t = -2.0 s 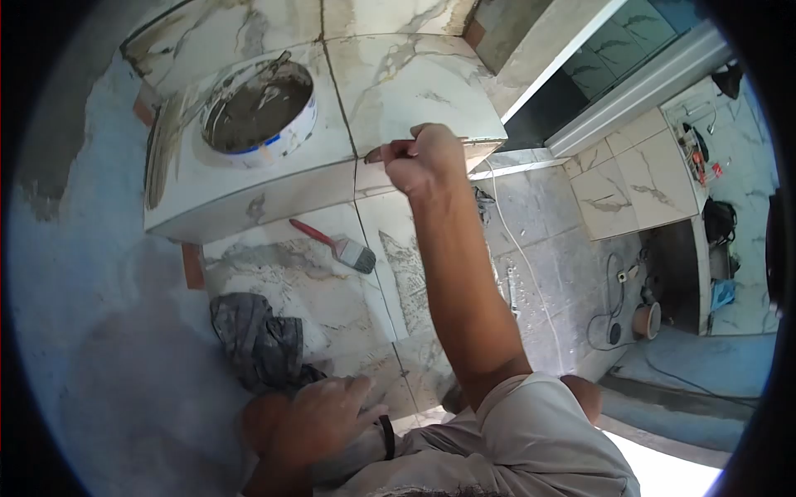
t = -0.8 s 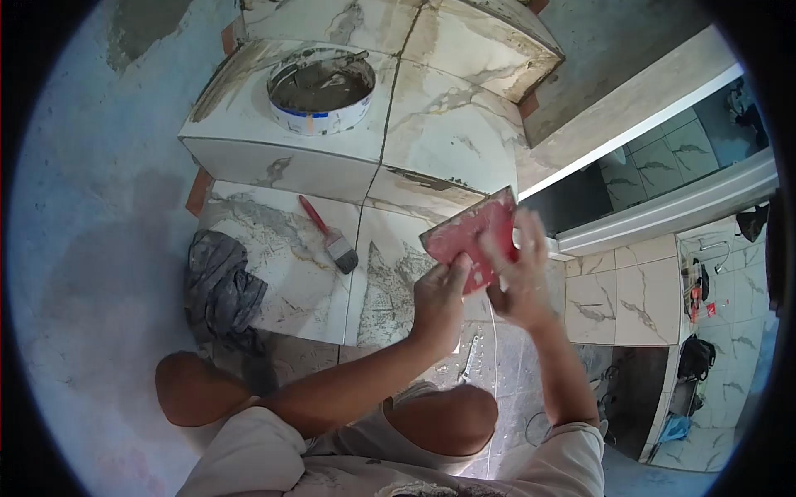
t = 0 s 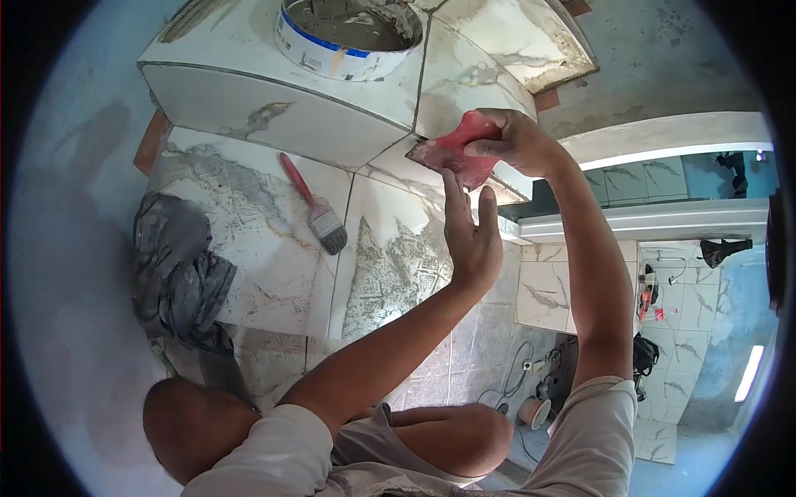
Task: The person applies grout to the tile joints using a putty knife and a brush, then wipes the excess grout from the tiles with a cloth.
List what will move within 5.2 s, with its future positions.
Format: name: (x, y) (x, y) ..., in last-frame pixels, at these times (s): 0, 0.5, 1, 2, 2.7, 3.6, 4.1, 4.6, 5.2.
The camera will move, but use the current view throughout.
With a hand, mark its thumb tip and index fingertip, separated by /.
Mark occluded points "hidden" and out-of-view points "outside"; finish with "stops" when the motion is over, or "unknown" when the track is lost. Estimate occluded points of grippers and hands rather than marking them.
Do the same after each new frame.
red putty knife: (455, 149) (458, 144) (526, 114) (514, 200) (506, 120) (498, 197) (511, 214) (563, 189) (511, 209)
left hand: (489, 186)/(444, 161) (525, 171)/(469, 142) (581, 167)/(505, 117) (551, 227)/(514, 175) (544, 160)/(498, 114) (526, 232)/(501, 186) (554, 258)/(509, 202) (580, 237)/(551, 174) (540, 245)/(510, 198)
right hand: (469, 150)/(466, 134) (473, 146)/(471, 124) (527, 121)/(528, 105) (519, 216)/(525, 211) (512, 140)/(509, 128) (495, 216)/(503, 209) (530, 226)/(532, 215) (567, 205)/(568, 196) (502, 226)/(506, 221)

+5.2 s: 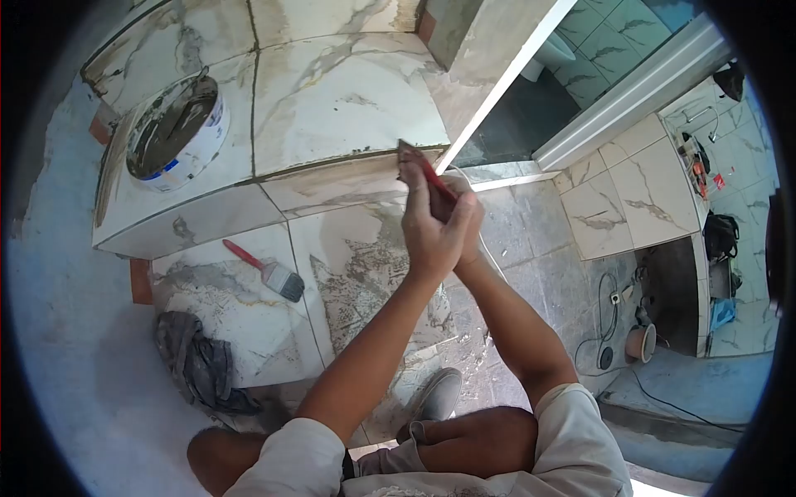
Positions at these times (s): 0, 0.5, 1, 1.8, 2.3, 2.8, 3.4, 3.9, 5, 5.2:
red putty knife: (423, 170) (372, 220) (287, 210) (212, 202) (204, 202) (207, 205) (199, 164) (213, 153) (177, 201) (165, 216)
left hand: (473, 193)/(412, 160) (430, 237)/(359, 205) (332, 223)/(266, 213) (221, 210)/(215, 191) (200, 214)/(213, 183) (211, 227)/(214, 197) (178, 174)/(187, 163) (241, 177)/(194, 161) (171, 211)/(177, 183) (151, 221)/(165, 200)
right hand: (431, 192)/(435, 184) (387, 228)/(386, 214) (306, 219)/(305, 209) (229, 199)/(221, 185) (215, 203)/(209, 188) (227, 208)/(217, 192) (211, 158)/(214, 146) (230, 166)/(242, 153) (191, 206)/(195, 199) (176, 218)/(181, 209)

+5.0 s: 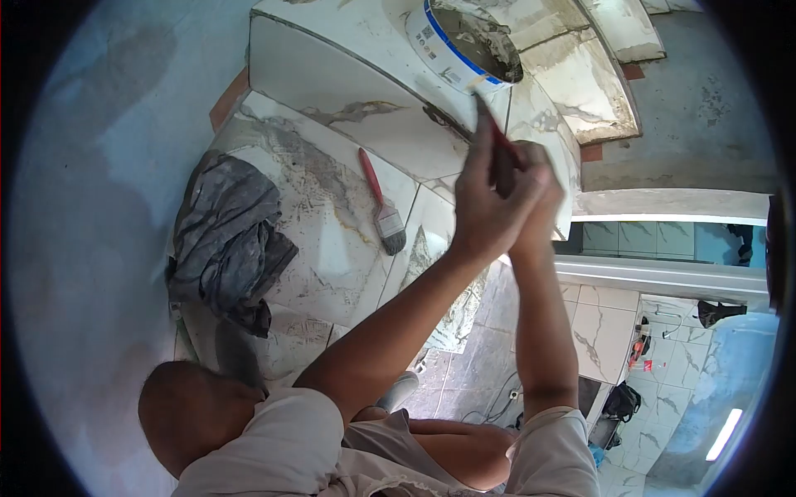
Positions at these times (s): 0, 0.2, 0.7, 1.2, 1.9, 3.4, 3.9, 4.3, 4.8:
red putty knife: (496, 134) (495, 137) (505, 90) (444, 137) (508, 162) (421, 76) (445, 69) (410, 104) (386, 47)
left hand: (544, 169)/(492, 115) (551, 167)/(485, 118) (569, 124)/(501, 73) (483, 168)/(433, 123) (550, 206)/(483, 143) (481, 108)/(392, 79) (507, 101)/(410, 51) (441, 137)/(402, 89) (449, 100)/(361, 63)
right hand: (506, 155)/(508, 153) (506, 155)/(511, 153) (509, 105)/(504, 94) (443, 165)/(453, 156) (511, 179)/(518, 169) (434, 76)/(444, 63) (439, 94)/(453, 81) (404, 133)/(413, 126) (400, 37)/(426, 26)

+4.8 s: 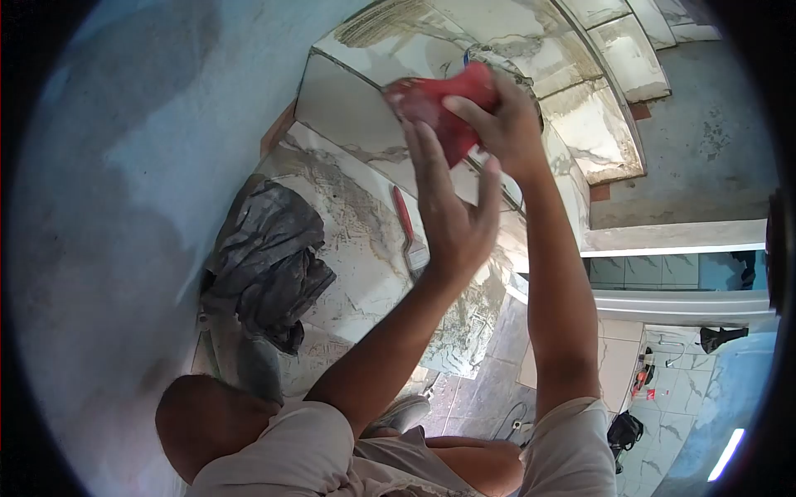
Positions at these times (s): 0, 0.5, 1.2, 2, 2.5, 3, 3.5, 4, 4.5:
red putty knife: (440, 108) (401, 81) (393, 85) (372, 131) (464, 187) (338, 136) (341, 94) (357, 117) (378, 124)
right hand: (452, 100)/(471, 88) (397, 79)/(439, 63) (397, 79)/(435, 72) (370, 158)/(379, 133) (444, 198)/(446, 176) (370, 252)/(379, 211) (493, 361)/(500, 346) stops

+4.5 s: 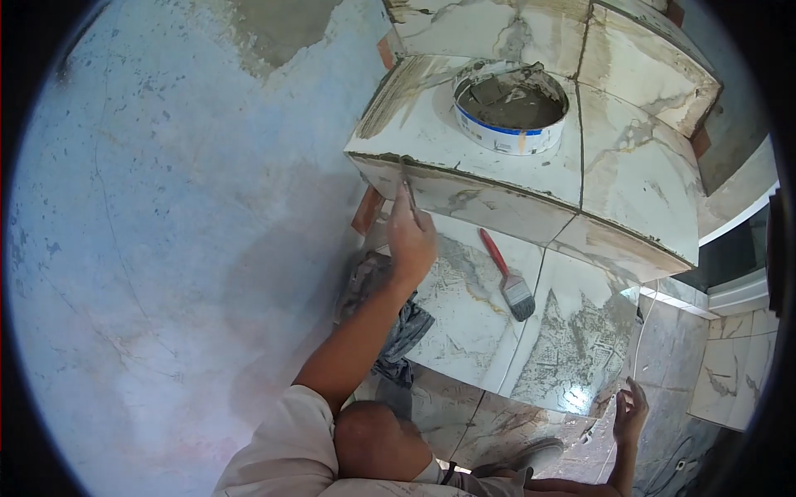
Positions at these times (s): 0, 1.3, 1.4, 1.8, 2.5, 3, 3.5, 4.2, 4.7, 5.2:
red putty knife: (408, 189) (360, 171) (374, 172) (402, 195) (387, 182) (382, 174) (368, 186) (377, 175) (385, 175) (365, 147)
left hand: (409, 204)/(389, 171) (375, 187)/(361, 159) (391, 196)/(378, 168) (410, 223)/(405, 184) (402, 191)/(400, 171) (398, 195)/(370, 158) (386, 203)/(367, 164) (393, 193)/(370, 159) (377, 197)/(381, 158) (363, 128)/(367, 129)

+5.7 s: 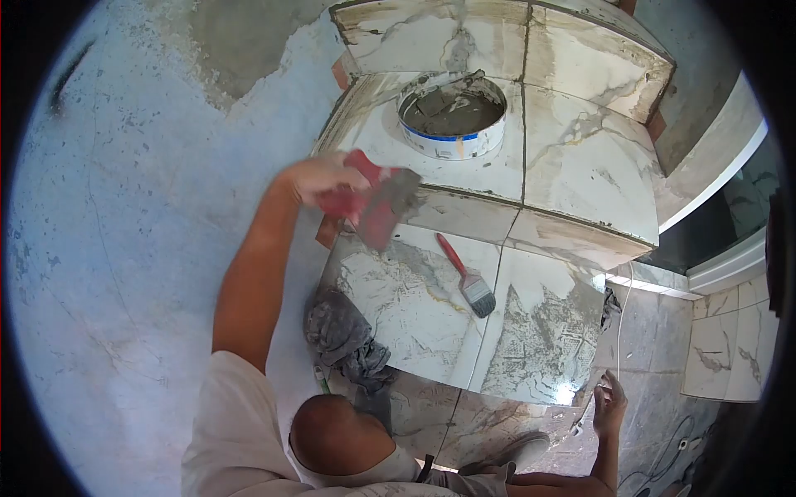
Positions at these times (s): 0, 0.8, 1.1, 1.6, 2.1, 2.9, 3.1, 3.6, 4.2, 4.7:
red putty knife: (372, 199) (341, 207) (348, 203) (344, 204) (340, 221) (335, 210) (358, 194) (295, 193) (365, 187) (372, 200)
left hand: (362, 183)/(376, 171) (350, 223)/(352, 201) (355, 221)/(356, 198) (347, 224)/(351, 199) (346, 240)/(349, 210) (352, 221)/(331, 190) (370, 221)/(353, 188) (289, 184)/(288, 189) (352, 205)/(368, 187) (390, 216)/(389, 192)

